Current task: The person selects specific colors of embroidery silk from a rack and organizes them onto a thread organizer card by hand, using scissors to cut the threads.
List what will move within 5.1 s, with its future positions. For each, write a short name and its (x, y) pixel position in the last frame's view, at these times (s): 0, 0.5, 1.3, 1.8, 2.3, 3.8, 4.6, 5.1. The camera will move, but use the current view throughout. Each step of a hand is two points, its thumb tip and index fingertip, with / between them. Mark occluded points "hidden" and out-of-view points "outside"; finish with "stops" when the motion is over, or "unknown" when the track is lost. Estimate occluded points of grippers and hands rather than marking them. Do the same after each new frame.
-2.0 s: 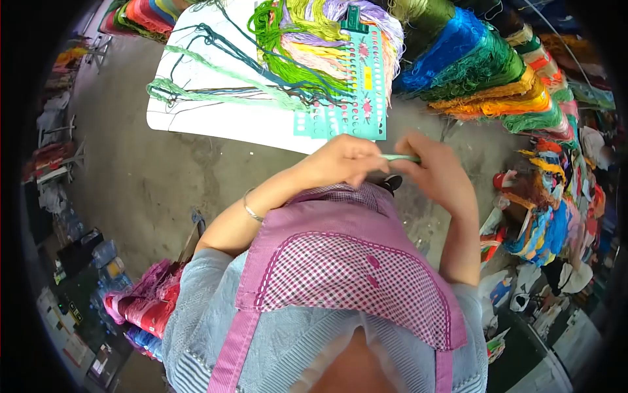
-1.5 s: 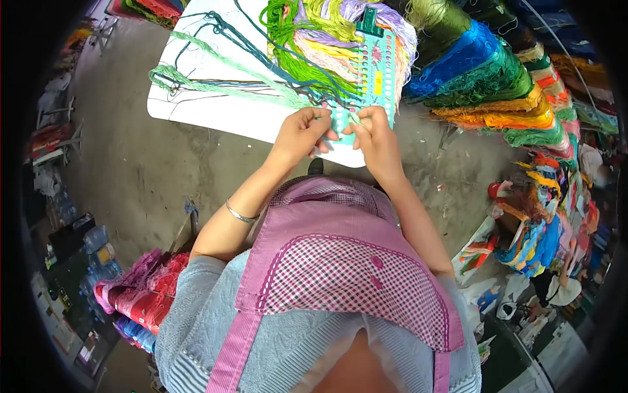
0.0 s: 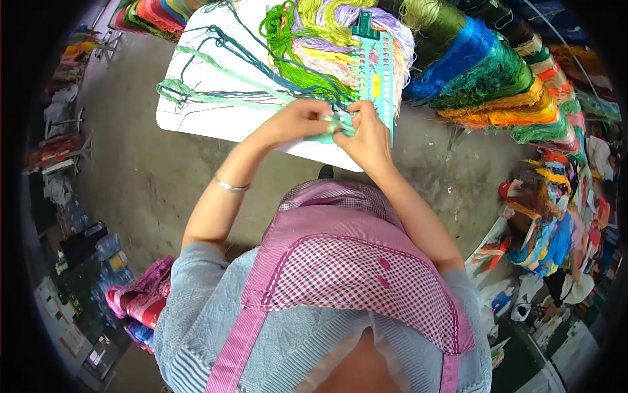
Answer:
light green silk thread length: (336, 125) (231, 79) hidden hidden hidden hidden hidden hidden
light green silk thread bundle: hidden hidden hidden (563, 142) (560, 143) (566, 142) (529, 175) (511, 195)
left hand: (331, 128)/(331, 128) (144, 48)/(146, 52) (504, 146)/(497, 147) (533, 150)/(527, 151) (561, 142)/(559, 145) (580, 131)/(579, 127) (565, 120)/(559, 114) (566, 119)/(558, 111)
right hand: (338, 133)/(356, 109) (339, 132)/(353, 114) (564, 142)/(568, 147) (561, 147)/(561, 148) (562, 150)/(561, 149) (566, 145)/(563, 142) (528, 209)/(523, 210) (509, 246)/(504, 248)

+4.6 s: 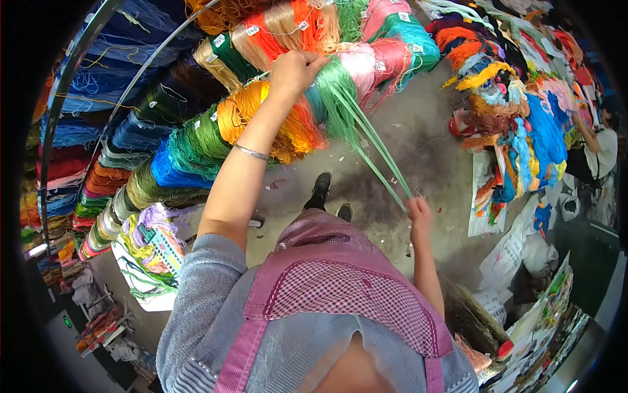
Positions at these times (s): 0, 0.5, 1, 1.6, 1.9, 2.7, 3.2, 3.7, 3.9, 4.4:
light green silk thread bundle: (385, 157) (407, 176) (446, 182) (414, 216) (388, 240) (248, 263) (208, 325) (199, 320) (200, 330) (189, 319)
left hand: (329, 61)/(319, 62) (328, 58)/(314, 61) (315, 53)/(306, 59) (370, 101)/(371, 84) (373, 263)/(373, 273) (250, 259)/(263, 256) (199, 313)/(213, 314) (196, 324)/(212, 320) (201, 334)/(216, 340) (172, 315)/(186, 307)
right hand: (411, 200)/(407, 206) (442, 236)/(438, 240) (508, 275)/(503, 273) (455, 267)/(455, 267) (408, 229)/(412, 231) (287, 250)/(288, 250) (246, 331)/(250, 333) (191, 333)/(192, 331) (195, 296)/(196, 286) (197, 324)/(196, 319)

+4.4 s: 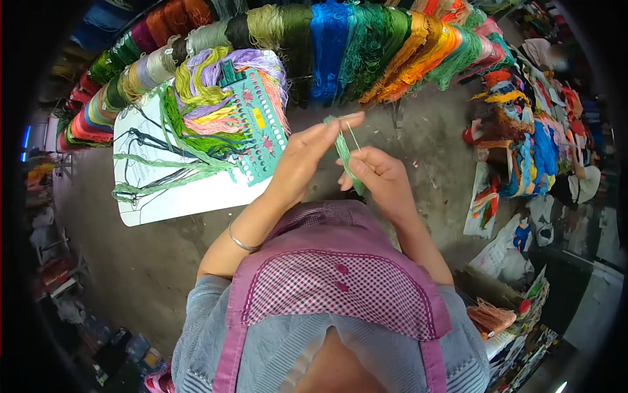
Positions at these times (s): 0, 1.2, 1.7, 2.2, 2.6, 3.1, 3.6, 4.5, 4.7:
light green silk thread bundle: (342, 149) (325, 147) (333, 152) (336, 151) (327, 148) (221, 178) (187, 265) (229, 170) (229, 170)
light green silk thread length: hidden hidden hidden hidden hidden hidden (403, 143) (265, 154) (259, 162)
left hand: (332, 122)/(357, 123) (326, 152)/(337, 149) (321, 142)/(340, 145) (331, 156)/(342, 154) (316, 151)/(335, 148) (137, 218)/(139, 216) (110, 294)/(110, 286) (239, 165)/(240, 179) (241, 163)/(245, 171)
right hand: (353, 163)/(343, 161) (345, 167)/(340, 162) (345, 163)/(335, 156) (359, 160)/(351, 149) (342, 163)/(330, 151) (402, 135)/(403, 140) (470, 106)/(478, 114) (261, 155)/(264, 151) (255, 166)/(258, 157)

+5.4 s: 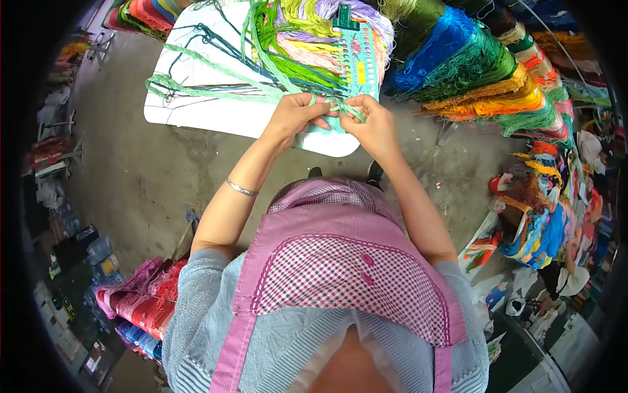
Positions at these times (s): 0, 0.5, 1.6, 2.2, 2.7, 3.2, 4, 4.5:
light green silk thread bundle: (312, 100) (335, 100) (207, 25) (308, 94) (325, 105) (454, 172) (551, 187) (559, 181)
light green silk thread length: (348, 110) (352, 109) (274, 69) (282, 72) hidden hidden hidden hidden
left hand: (327, 107)/(328, 111) (345, 113)/(352, 107) (189, 5)/(188, 19) (318, 96)/(304, 98) (299, 78)/(348, 86) (459, 154)/(460, 165) (554, 182)/(553, 183) (557, 179)/(558, 180)
right hand: (342, 117)/(350, 105) (338, 119)/(357, 92) (338, 119)/(354, 99) (339, 119)/(356, 104) (365, 90)/(370, 79) (461, 181)/(451, 173) (552, 192)/(549, 187) (556, 187)/(557, 184)

